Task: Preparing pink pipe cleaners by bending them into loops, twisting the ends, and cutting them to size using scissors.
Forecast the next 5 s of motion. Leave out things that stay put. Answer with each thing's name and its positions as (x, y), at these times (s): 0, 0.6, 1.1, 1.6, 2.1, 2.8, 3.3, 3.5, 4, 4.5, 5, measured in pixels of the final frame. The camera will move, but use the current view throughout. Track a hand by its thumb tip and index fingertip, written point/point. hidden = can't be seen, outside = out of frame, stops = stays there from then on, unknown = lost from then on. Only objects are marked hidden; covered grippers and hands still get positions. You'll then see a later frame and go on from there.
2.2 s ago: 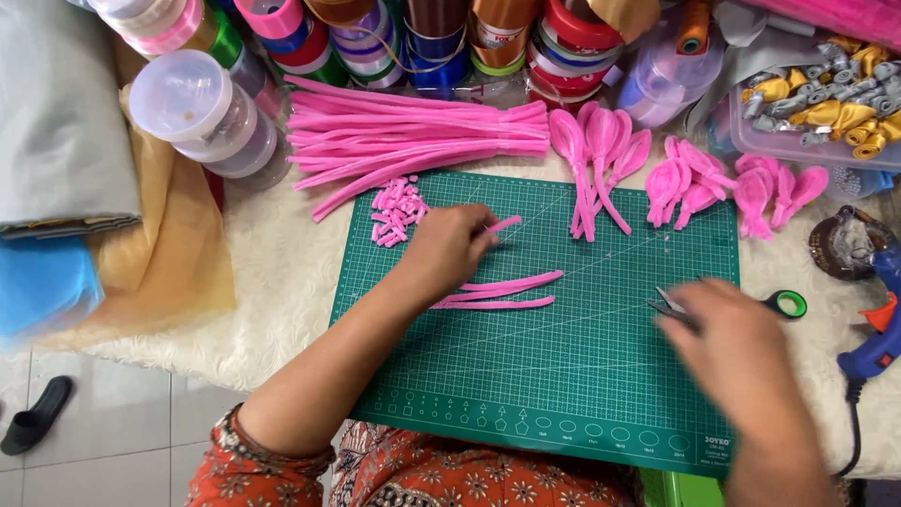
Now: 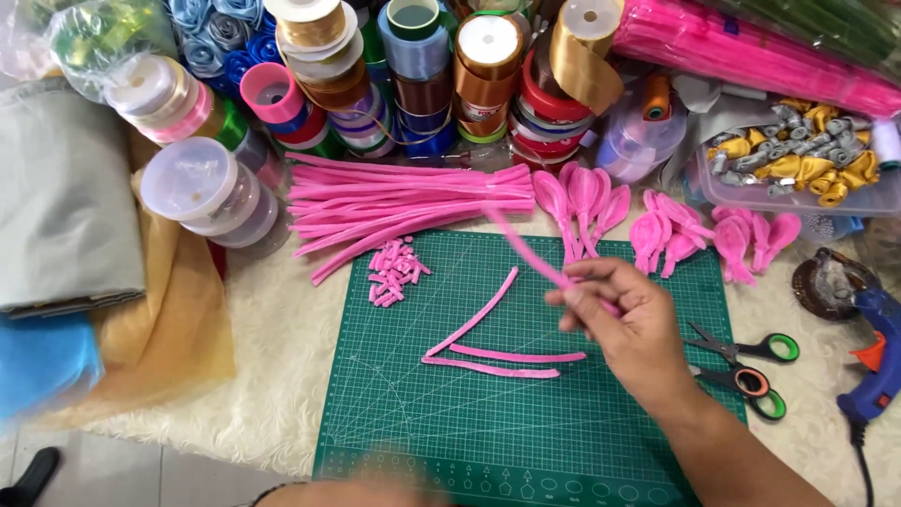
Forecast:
short pink pipe cleaner: (549, 270) (494, 233) (480, 244) (486, 266) (487, 267) (513, 259) (514, 260) (518, 255) stops
right hand: (568, 294)/(561, 275) (517, 285)/(514, 266) (508, 300)/(505, 283) (521, 313)/(548, 213) (527, 307)/(539, 224) (541, 272)/(542, 260) (546, 265)/(544, 260) (557, 257)/(554, 255) stops

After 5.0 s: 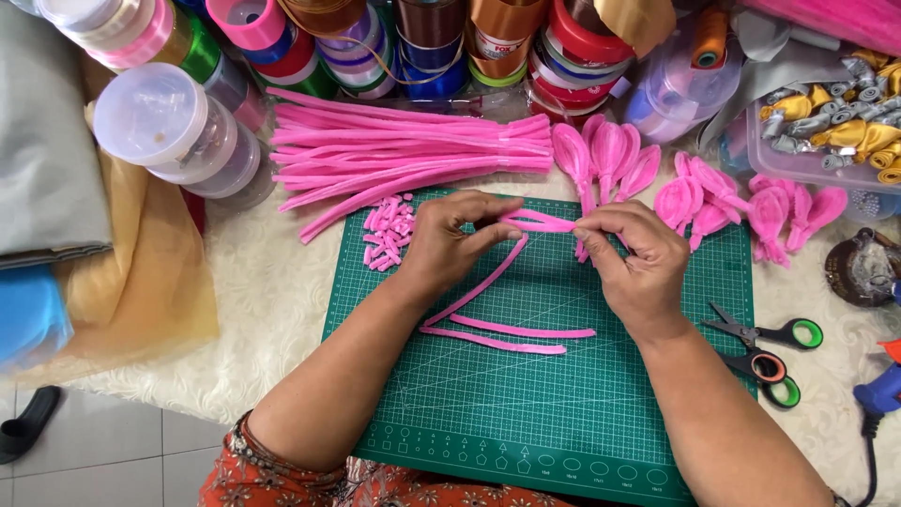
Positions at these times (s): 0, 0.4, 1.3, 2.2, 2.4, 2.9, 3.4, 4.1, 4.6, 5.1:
short pink pipe cleaner: (536, 221) (545, 224) (511, 224) (517, 221) stops
short pink pipe cleaner: (522, 331) (522, 331) (506, 326) (483, 200) (483, 199) (500, 232) (528, 224) (535, 221) (540, 222) (544, 223)
left hand: (525, 231)/(523, 196) (525, 228)/(524, 210) (495, 231)/(494, 205) (472, 178)/(477, 172) (475, 180)/(479, 170) (503, 219)/(519, 195) (506, 219)/(522, 194) (515, 216)/(520, 190) (526, 241)/(524, 202) (529, 231)/(527, 218)
right hand: (578, 221)/(578, 223) (582, 220)/(582, 222) (521, 327)/(528, 331) (539, 252)/(537, 226) (540, 252)/(531, 238) (533, 273)/(569, 179) (550, 239)/(566, 198) (566, 225)/(567, 206) (581, 216)/(576, 214) (582, 214)/(580, 213)

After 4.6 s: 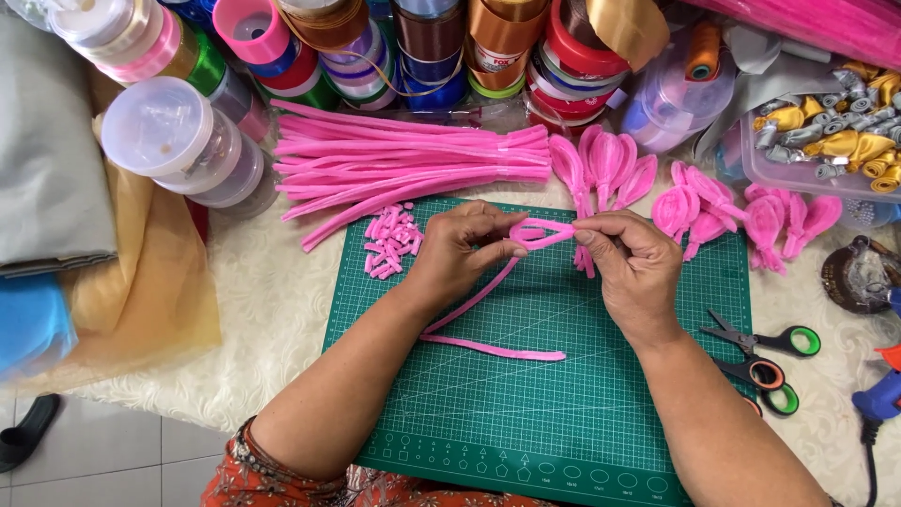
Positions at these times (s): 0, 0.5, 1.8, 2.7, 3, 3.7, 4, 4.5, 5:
short pink pipe cleaner: (539, 232) (543, 233) hidden (519, 234) (519, 234) hidden hidden hidden hidden
short pink pipe cleaner: (494, 351) (494, 351) (512, 220) (492, 213) (492, 216) (538, 241) (541, 243) (554, 228) (547, 229)
left hand: (525, 250)/(523, 212) (528, 240)/(527, 227) (534, 236)/(531, 219) (504, 211)/(501, 191) (505, 216)/(499, 185) (516, 243)/(544, 221) (515, 244)/(542, 224) (532, 247)/(528, 219) (529, 238)/(526, 210)
right hand: (579, 226)/(575, 224) (581, 224)/(578, 223) (537, 249)/(537, 258) (524, 280)/(527, 240) (529, 271)/(524, 267) (575, 232)/(579, 200) (572, 233)/(572, 215) (602, 214)/(593, 212) (588, 223)/(581, 220)

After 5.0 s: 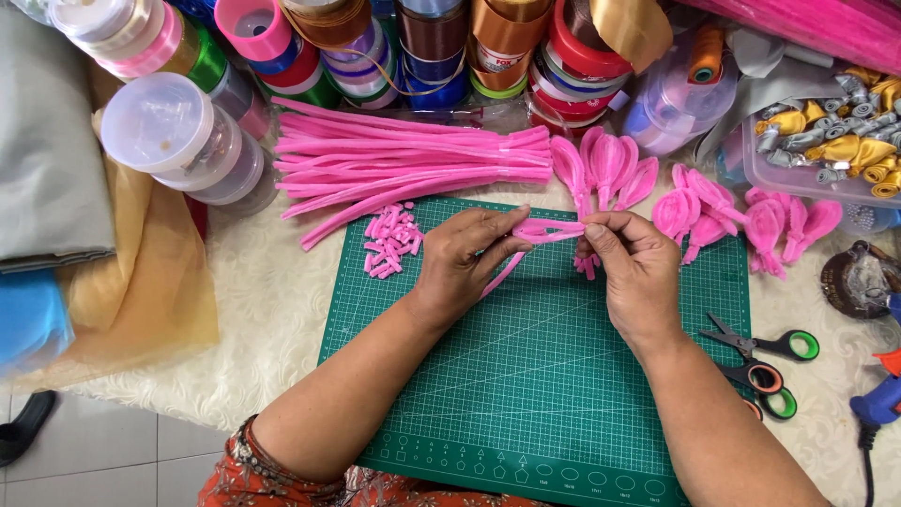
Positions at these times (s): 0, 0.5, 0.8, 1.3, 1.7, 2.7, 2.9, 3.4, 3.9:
short pink pipe cleaner: hidden hidden hidden hidden hidden (501, 237) (494, 237) (522, 226) (573, 231)
short pink pipe cleaner: (549, 231) (550, 231) (550, 231) (522, 220) (520, 224) (445, 173) (450, 179) (477, 192) (510, 213)
left hand: (530, 240)/(528, 211) (527, 237)/(527, 222) (525, 235)/(526, 227) (516, 222)/(510, 198) (535, 230)/(529, 221) (448, 179)/(452, 170) (453, 182)/(457, 173) (481, 193)/(489, 190) (513, 215)/(518, 216)
right hand: (590, 225)/(583, 222) (588, 225)/(583, 223) (590, 223)/(584, 220) (544, 250)/(543, 245) (531, 247)/(528, 245) (515, 222)/(505, 213) (498, 231)/(489, 217) (537, 225)/(533, 219) (580, 237)/(583, 182)

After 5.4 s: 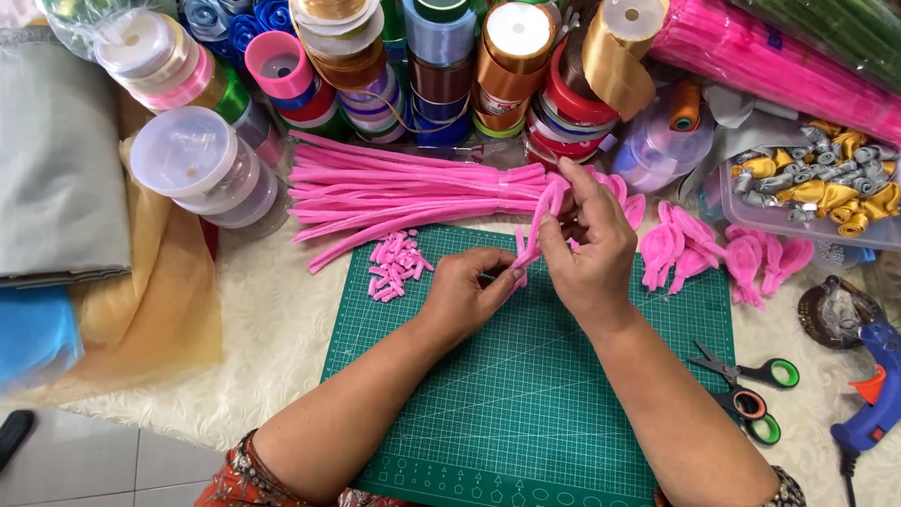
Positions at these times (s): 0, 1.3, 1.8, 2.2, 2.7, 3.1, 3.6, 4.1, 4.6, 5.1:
short pink pipe cleaner: (545, 218) (525, 235) (522, 244) (519, 248) (512, 247) (511, 244) (508, 254) (510, 255) (503, 258) (500, 254)
short pink pipe cleaner: (522, 259) (505, 249) (514, 255) (512, 255) (504, 248) (506, 249) (504, 257) (506, 258) (503, 262) (499, 258)
left hand: (519, 270)/(522, 266) (506, 254)/(506, 253) (519, 270)/(519, 266) (517, 264)/(518, 263) (511, 255)/(509, 259) (508, 255)/(506, 257) (504, 242)/(506, 227) (511, 255)/(506, 235) (510, 249)/(505, 246) (507, 240)/(502, 239)
right hand: (554, 213)/(566, 164) (535, 207)/(532, 198) (531, 209)/(525, 207) (521, 217)/(512, 217) (516, 223)/(505, 211) (505, 234)/(508, 206) (507, 241)/(509, 209) (509, 239)/(515, 205) (503, 237)/(506, 219) (500, 239)/(495, 221)

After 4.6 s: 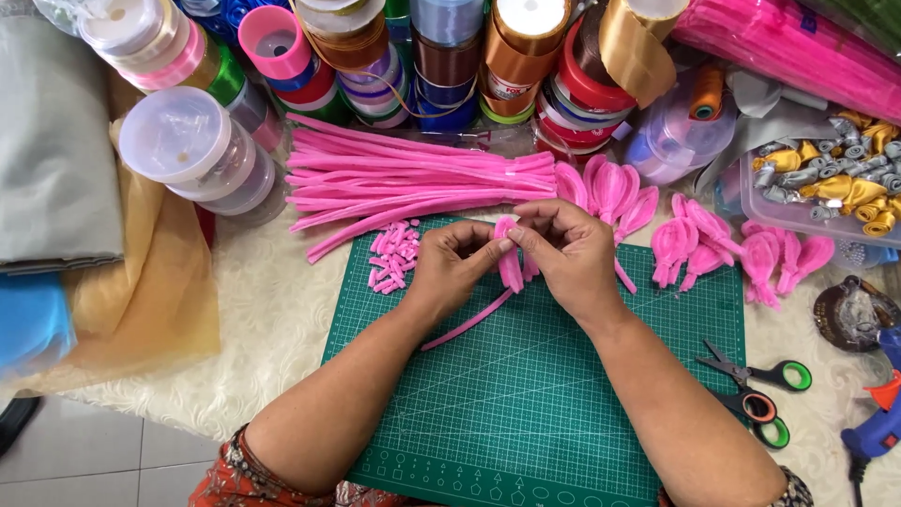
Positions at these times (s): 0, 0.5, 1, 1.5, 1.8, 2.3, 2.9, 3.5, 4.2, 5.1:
short pink pipe cleaner: hidden hidden hidden hidden hidden hidden hidden (510, 235) (532, 222) (542, 208)
short pink pipe cleaner: (508, 251) (506, 247) (493, 252) (489, 250) (484, 243) (493, 229) (482, 228) (475, 218) (494, 230) (513, 242)
short pink pipe cleaner: (508, 255) (504, 251) (493, 255) (489, 253) (482, 248) (493, 233) (482, 232) (475, 222) (494, 234) (510, 246)
left hand: (516, 241)/(511, 238) (513, 233)/(508, 231) (500, 225)/(500, 223) (496, 222)/(497, 223) (488, 218)/(489, 219) (498, 220)/(502, 208) (489, 218)/(498, 221) (481, 212)/(489, 214) (502, 228)/(507, 227) (518, 246)/(518, 246)
right hand: (509, 229)/(513, 210) (506, 231)/(501, 212) (500, 240)/(497, 216) (495, 248)/(501, 212) (491, 253)/(498, 240) (492, 247)/(499, 239) (493, 252)/(491, 234) (529, 234)/(524, 233) (521, 225)/(525, 209) (568, 188)/(560, 186)

